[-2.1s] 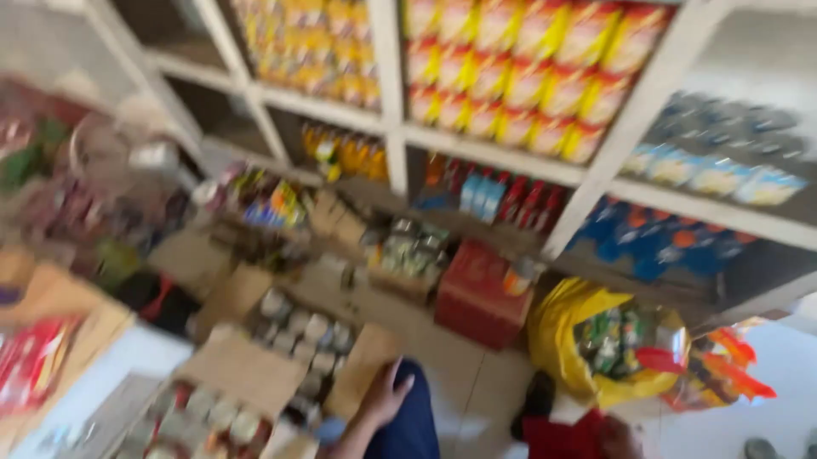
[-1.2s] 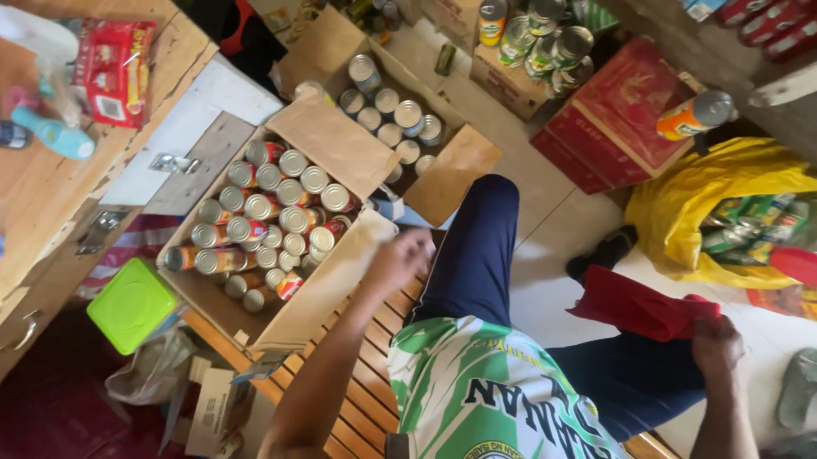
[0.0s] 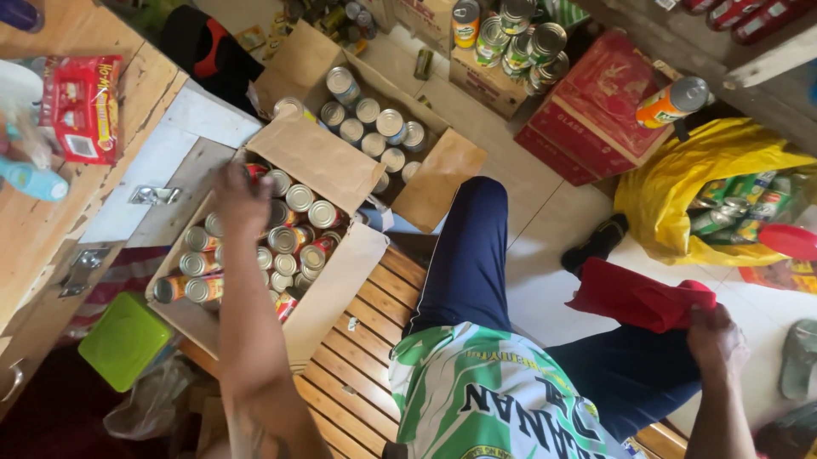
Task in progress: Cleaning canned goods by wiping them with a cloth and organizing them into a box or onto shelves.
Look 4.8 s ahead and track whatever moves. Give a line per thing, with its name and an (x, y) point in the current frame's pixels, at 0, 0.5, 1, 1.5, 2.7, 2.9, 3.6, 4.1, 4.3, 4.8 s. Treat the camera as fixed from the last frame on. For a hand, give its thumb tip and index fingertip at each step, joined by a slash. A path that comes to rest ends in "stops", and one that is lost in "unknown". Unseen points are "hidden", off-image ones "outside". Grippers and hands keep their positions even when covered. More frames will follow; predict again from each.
red cloth: (636, 298) (637, 298) (637, 294) (631, 300) (699, 349) (656, 311) (653, 296) (644, 292) (636, 288) (657, 296)
small can with red-orange label: (171, 288) (171, 288) (171, 288) (167, 309) (633, 285) (648, 268) (681, 298) (672, 287) (660, 272) (655, 298)
left hand: (266, 181)/(236, 161) (253, 204)/(231, 186) (209, 303)/(188, 300) (182, 291)/(158, 303) (595, 243)/(622, 260) (619, 234)/(634, 249) (663, 271)/(661, 252) (645, 278)/(656, 251) (624, 275)/(641, 244) (629, 317)/(642, 260)
right hand: (699, 306)/(707, 312) (701, 310)/(708, 316) (700, 305)/(706, 311) (696, 312)/(704, 316) (653, 332)/(682, 305) (597, 319)/(627, 293) (626, 303)/(647, 269) (620, 304)/(645, 268) (601, 310)/(629, 274) (664, 319)/(666, 281)

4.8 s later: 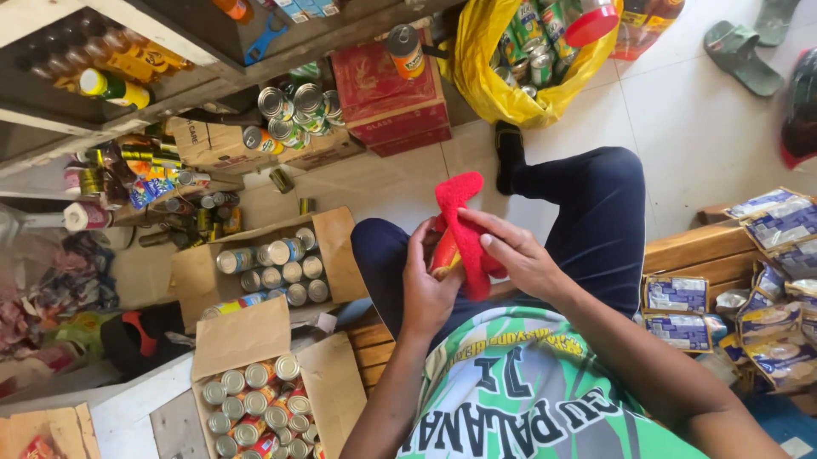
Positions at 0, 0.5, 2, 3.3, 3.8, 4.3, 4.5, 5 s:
red cloth: (467, 232) (475, 261) (476, 279) (467, 266) (493, 264) (478, 244) (471, 248) (472, 256)
small can with red-orange label: (444, 251) (449, 264) (449, 278) (448, 290) (451, 270) stops
left hand: (472, 262)/(438, 219) (473, 273)/(454, 234) (468, 273)/(456, 261) (445, 268)/(454, 267) (481, 296)/(455, 249) (473, 285)/(451, 247) (469, 282)/(451, 250) (466, 284)/(453, 250)
right hand: (486, 242)/(463, 215) (476, 248)/(458, 224) (469, 257)/(461, 243) (474, 272)/(465, 245) (504, 232)/(490, 252) (474, 278)/(469, 255) (473, 280)/(460, 270) (469, 276)/(454, 267)

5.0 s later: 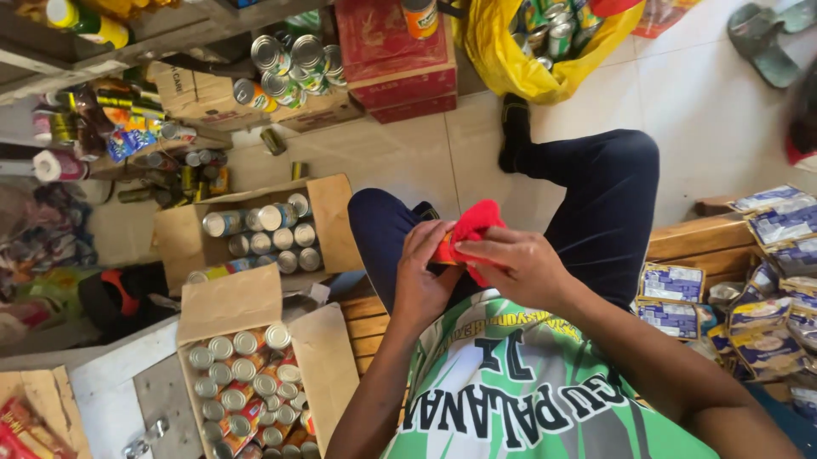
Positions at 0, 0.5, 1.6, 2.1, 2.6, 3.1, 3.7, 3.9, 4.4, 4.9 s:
red cloth: (476, 232) (474, 243) (484, 245) (487, 238) (488, 247) (484, 257) (485, 257) (485, 254) (486, 248) (485, 241)
right hand: (471, 254)/(456, 243) (473, 255)/(454, 245) (470, 259)/(466, 248) (474, 256)/(472, 244) (478, 258)/(477, 243) (474, 261)/(473, 246) (473, 259)/(473, 243) (474, 258)/(473, 244) stops

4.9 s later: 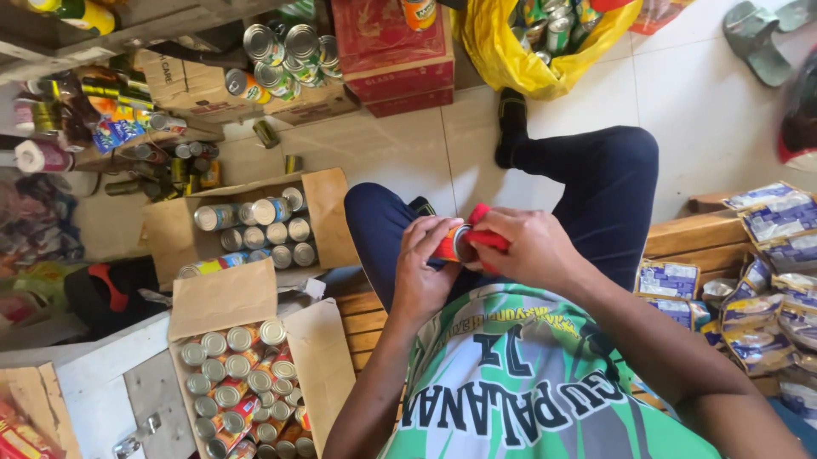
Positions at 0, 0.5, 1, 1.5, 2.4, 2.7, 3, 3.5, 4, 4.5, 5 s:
red cloth: (484, 235) (483, 247) (491, 230) (500, 238) (537, 207) (543, 206) (548, 210) (537, 217) (507, 227) (504, 273) (500, 260)
small can with red-orange label: (453, 242) (450, 241) (457, 240) (453, 236) (503, 273) (503, 276) (495, 252) (458, 239) (459, 238) (469, 243) (467, 234)
left hand: (468, 256)/(464, 221) (467, 254)/(463, 219) (468, 259)/(470, 219) (476, 260)/(457, 218) (514, 281)/(508, 259) (513, 276)/(502, 253) (499, 247)/(495, 234) (451, 231)/(453, 227) (433, 219)/(455, 223) (441, 222)/(463, 226) (448, 220)/(457, 226)
right hand: (477, 258)/(473, 243) (477, 259)/(470, 245) (479, 254)/(475, 238) (493, 239)/(490, 221) (549, 186)/(549, 179) (546, 186)/(546, 177) (551, 193)/(549, 182) (535, 210)/(533, 195) (509, 243)/(513, 233) (494, 247)/(494, 237) (482, 246)/(484, 234)

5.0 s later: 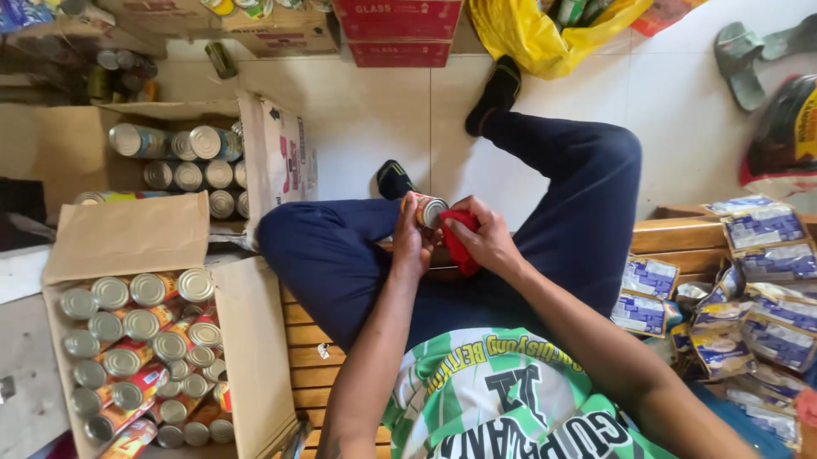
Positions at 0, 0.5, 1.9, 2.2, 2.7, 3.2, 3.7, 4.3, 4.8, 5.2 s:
left hand: (411, 193)/(419, 201) (426, 190)/(430, 201) (428, 190)/(427, 200) (427, 190)/(427, 200) (428, 191)/(428, 201) (431, 192)/(429, 201) (432, 192)/(430, 200) (427, 189)/(427, 200) (424, 186)/(425, 197) (432, 187)/(428, 195)
right hand: (442, 223)/(446, 211) (449, 224)/(450, 211) (449, 219)/(449, 212) (447, 223)/(446, 215) (447, 217)/(449, 209) (445, 220)/(448, 212) (453, 217)/(455, 210) (449, 219)/(452, 214) (454, 215)/(459, 211) (457, 209)/(463, 203)

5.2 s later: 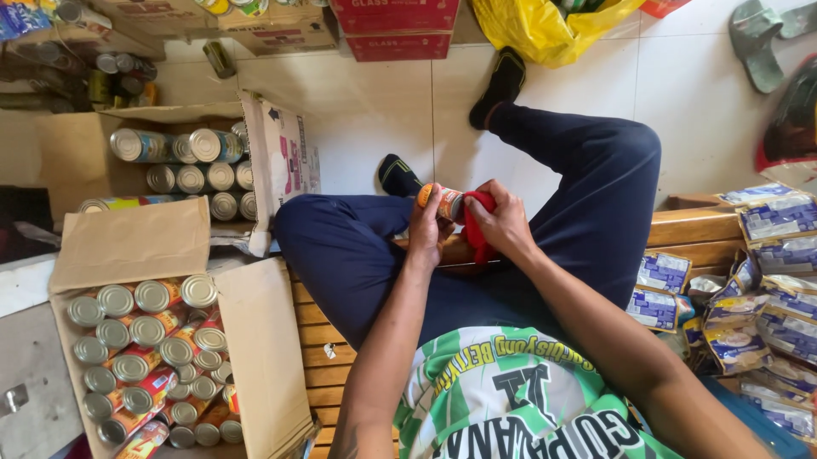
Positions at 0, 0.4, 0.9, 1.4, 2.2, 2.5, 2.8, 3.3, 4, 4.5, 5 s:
red cloth: (477, 224) (472, 233) (469, 229) (477, 230) (489, 145) (347, 5) (277, 3) (275, 25) (261, 47) (264, 68) (276, 50)
small can with red-orange label: (440, 203) (432, 198) (426, 210) (410, 90) outside outside (305, 32) (277, 19) outside outside outside
left hand: (436, 181)/(433, 189) (422, 178)/(421, 186) (418, 190)/(416, 195) (408, 90)/(385, 61) outside outside outside outside outside outside outside
right hand: (463, 204)/(469, 197) (458, 220)/(461, 210) (453, 208)/(457, 196) (468, 205)/(462, 199) (540, 105)/(534, 92) (402, 64)/outside (274, 38)/outside (276, 67)/outside (265, 89)/outside (258, 107)/(231, 4) (271, 90)/outside

